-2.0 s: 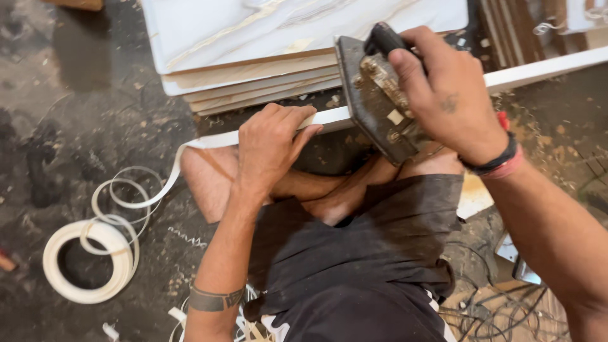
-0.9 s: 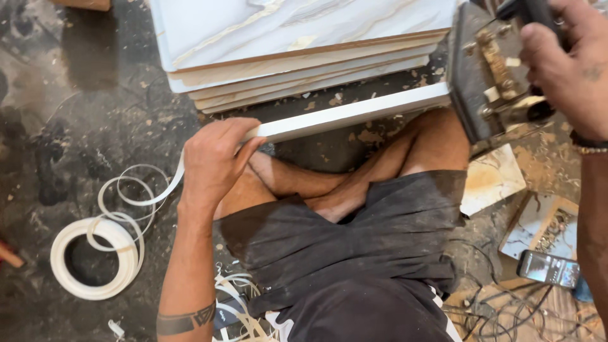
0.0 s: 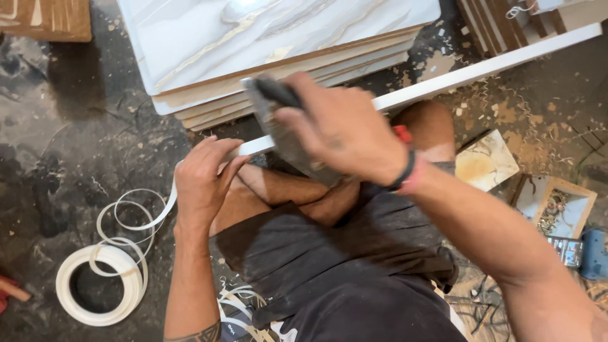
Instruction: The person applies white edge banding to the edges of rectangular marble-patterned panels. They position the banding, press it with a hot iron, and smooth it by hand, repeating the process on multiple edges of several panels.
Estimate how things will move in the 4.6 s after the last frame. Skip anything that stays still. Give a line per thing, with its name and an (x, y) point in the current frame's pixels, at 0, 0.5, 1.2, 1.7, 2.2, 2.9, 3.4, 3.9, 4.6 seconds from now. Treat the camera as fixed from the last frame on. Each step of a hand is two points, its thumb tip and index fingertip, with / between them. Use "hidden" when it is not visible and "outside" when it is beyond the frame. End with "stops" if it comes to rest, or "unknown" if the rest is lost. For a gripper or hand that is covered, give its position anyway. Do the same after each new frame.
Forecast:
old metal clothes iron with black handle: (290, 128) (471, 73) (466, 71) (300, 121) (236, 147) (228, 157) (225, 157) (323, 121) (340, 113)
rectangular marble-patterned panel: (394, 101) (397, 103) (393, 103) (412, 95) (441, 83) (446, 79) (450, 76) (306, 128) (323, 125)
white edge banding strip: (177, 181) (242, 147) (250, 144) (257, 138) (183, 222) (192, 227) (190, 227) (270, 133) (266, 137)
left hand: (248, 156)/(237, 143) (249, 152)/(240, 136) (245, 153)/(239, 139) (254, 149)/(245, 134) (270, 137)/(266, 125) (272, 131)/(276, 133) (271, 134)/(274, 135) (267, 139)/(263, 124) (262, 142)/(258, 125)
right hand: (291, 110)/(295, 87) (501, 30)/(507, 21) (483, 29)/(482, 26) (305, 86)/(311, 66) (236, 114)/(234, 84) (193, 144)/(194, 119) (190, 145)/(193, 119) (348, 97)/(339, 67) (357, 100)/(349, 69)

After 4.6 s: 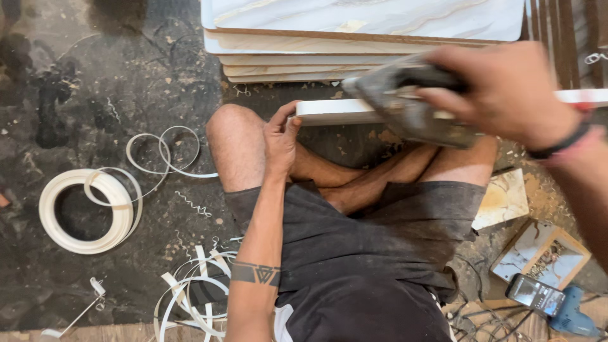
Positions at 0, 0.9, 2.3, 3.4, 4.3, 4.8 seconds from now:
old metal clothes iron with black handle: (413, 100) (319, 109) (494, 208) stops
rectangular marble-patterned panel: (371, 112) (488, 105) (423, 110) (446, 106) (456, 109) (460, 112)
white edge banding strip: (309, 107) (203, 176) (260, 121) (296, 114) (287, 118) (342, 116)
left hand: (304, 111)/(303, 93) (304, 112)/(305, 100) (255, 116)/(260, 112) (292, 120)/(288, 93) (492, 82)/(466, 29) (356, 141)/(351, 67)
right hand: (425, 94)/(427, 60) (300, 86)/(313, 54) (564, 140)/(567, 137) (321, 76)/(326, 59) (512, 64)/(501, 75) (431, 85)/(429, 71)

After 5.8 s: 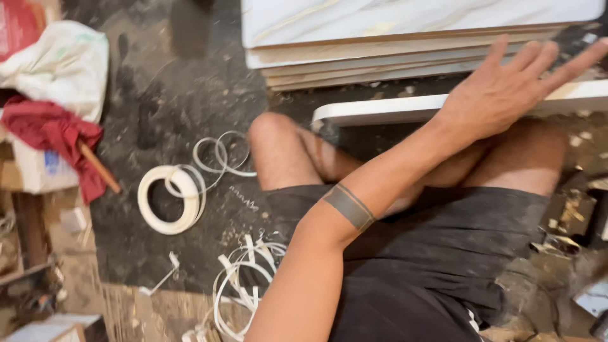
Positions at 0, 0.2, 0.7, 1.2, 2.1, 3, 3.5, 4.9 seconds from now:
rectangular marble-patterned panel: (485, 106) (480, 105) (442, 100) (486, 102) (461, 92) (492, 27) (565, 36) outside
white edge banding strip: (333, 110) (326, 113) (388, 89) (407, 92) (345, 76) (426, 100) (531, 57) outside
left hand: (531, 60)/(592, 54) (409, 101)/(447, 55) (387, 106)/(388, 37) (425, 124)/(424, 45) (359, 105)/(339, 31) (354, 77)/outside (481, 130)/(448, 75) outside

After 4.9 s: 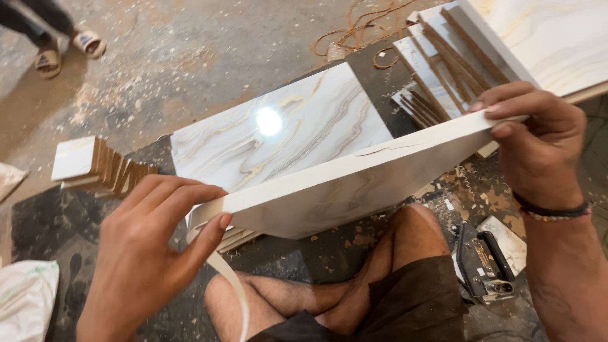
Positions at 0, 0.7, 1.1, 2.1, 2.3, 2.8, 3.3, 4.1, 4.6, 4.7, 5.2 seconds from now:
old metal clothes iron with black handle: (483, 264) (483, 264) (486, 266) (562, 72) (565, 70) (560, 76) (563, 91) hidden hidden hidden (479, 108)
rectangular marble-patterned panel: (356, 185) (432, 173) (424, 174) (408, 184) (312, 190) (305, 197) (306, 194) (305, 192) (380, 182) (372, 182) (358, 185)
white edge banding strip: (304, 177) (293, 178) (296, 172) (285, 167) (288, 169) (283, 169) (285, 167) (280, 167) (242, 175) (233, 177) (228, 177)
left hand: (229, 217)/(218, 189) (453, 136)/(440, 129) (440, 135)/(424, 130) (452, 117)/(439, 106) (454, 121)/(440, 107) (452, 119)/(430, 108) (451, 119)/(428, 107) (445, 122)/(422, 110) (391, 136)/(378, 123) (380, 139)/(367, 129) (373, 141)/(365, 132)
right hand: (497, 132)/(494, 121) (540, 131)/(532, 123) (481, 240)/(488, 246) outside outside (534, 14)/(583, 37) outside/(606, 28) unknown

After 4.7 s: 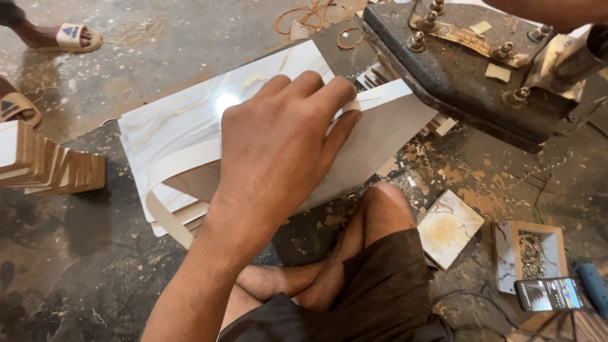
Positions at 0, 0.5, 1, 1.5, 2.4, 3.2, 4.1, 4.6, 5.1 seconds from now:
old metal clothes iron with black handle: hidden (447, 80) (412, 85) (388, 89) (377, 91) (377, 89) (381, 85) (448, 73) (514, 62)
rectangular marble-patterned panel: (347, 157) (333, 161) (322, 169) (308, 176) (306, 178) (308, 176) (309, 180) (305, 175) (323, 158)
white edge banding strip: (195, 157) (189, 157) (178, 157) (157, 165) (158, 162) (158, 160) (153, 160) (153, 160) (314, 105)
left hand: (354, 112)/(340, 102) (347, 114)/(339, 104) (333, 116)/(324, 111) (301, 118)/(291, 117) (306, 117)/(287, 113) (305, 115)/(286, 114) (299, 121)/(280, 113) (299, 116)/(282, 115) (295, 121)/(281, 117)

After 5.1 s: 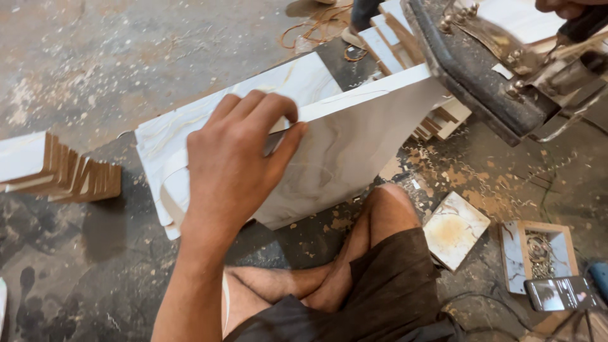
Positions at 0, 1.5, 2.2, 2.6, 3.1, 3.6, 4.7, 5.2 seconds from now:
old metal clothes iron with black handle: (499, 66) (450, 233) stops
rectangular marble-patterned panel: (328, 157) (348, 153) (343, 154) (336, 174) (334, 165) (332, 159) (342, 166) (318, 155)
white edge banding strip: (318, 109) (334, 110) (340, 111) (200, 164) (198, 165) (200, 145) (210, 153) (281, 121)
left hand: (302, 124)/(289, 121) (323, 122)/(313, 120) (329, 123)/(317, 122) (331, 122)/(317, 117) (330, 121)/(320, 120) (387, 38)/(353, 8) (366, 143)/(327, 83) (284, 153)/(248, 123)
right hand: outside/(493, 2) outside/(378, 25) (372, 1)/(329, 5) (347, 164)/(325, 74) (357, 118)/(350, 107) (398, 110)/(402, 44) (379, 125)/(399, 79) (402, 116)/(380, 61)

